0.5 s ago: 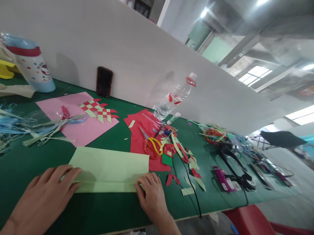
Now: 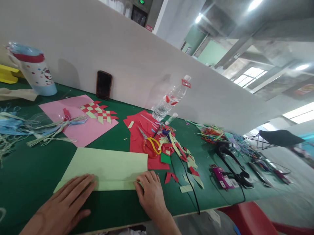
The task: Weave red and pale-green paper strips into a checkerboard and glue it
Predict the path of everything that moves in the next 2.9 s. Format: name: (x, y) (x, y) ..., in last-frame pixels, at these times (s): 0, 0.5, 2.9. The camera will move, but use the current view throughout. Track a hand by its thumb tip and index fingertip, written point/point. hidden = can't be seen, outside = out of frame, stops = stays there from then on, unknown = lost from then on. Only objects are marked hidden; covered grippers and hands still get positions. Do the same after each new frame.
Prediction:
left hand: (89, 205)/(97, 184) (90, 215)/(98, 185) (58, 194)/(75, 180)
right hand: (138, 181)/(137, 183) (103, 200)/(105, 180) (106, 189)/(103, 185)

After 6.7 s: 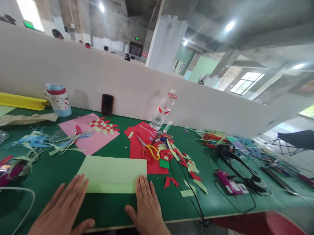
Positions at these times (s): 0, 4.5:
pale-green paper sheet: (113, 175) (89, 173)
right hand: (128, 206)/(135, 179) (98, 155)/(93, 150)

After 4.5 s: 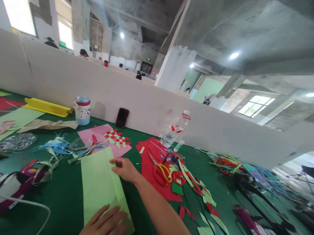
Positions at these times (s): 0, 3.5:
pale-green paper sheet: (102, 189) (113, 181)

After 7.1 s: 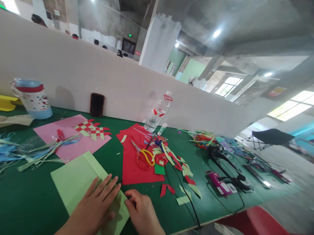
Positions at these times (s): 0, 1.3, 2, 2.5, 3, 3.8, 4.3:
pale-green paper sheet: (86, 189) (102, 197) (104, 201) (100, 200) (101, 203) (98, 206) (108, 210)
left hand: (119, 212)/(121, 187) (95, 198)/(103, 183) unknown
right hand: (127, 202)/(122, 198) (110, 193)/(108, 186) (97, 198)/(96, 187) (95, 199)/(96, 185) (105, 202)/(106, 185) (98, 215)/(106, 183) (62, 232)/(84, 190)

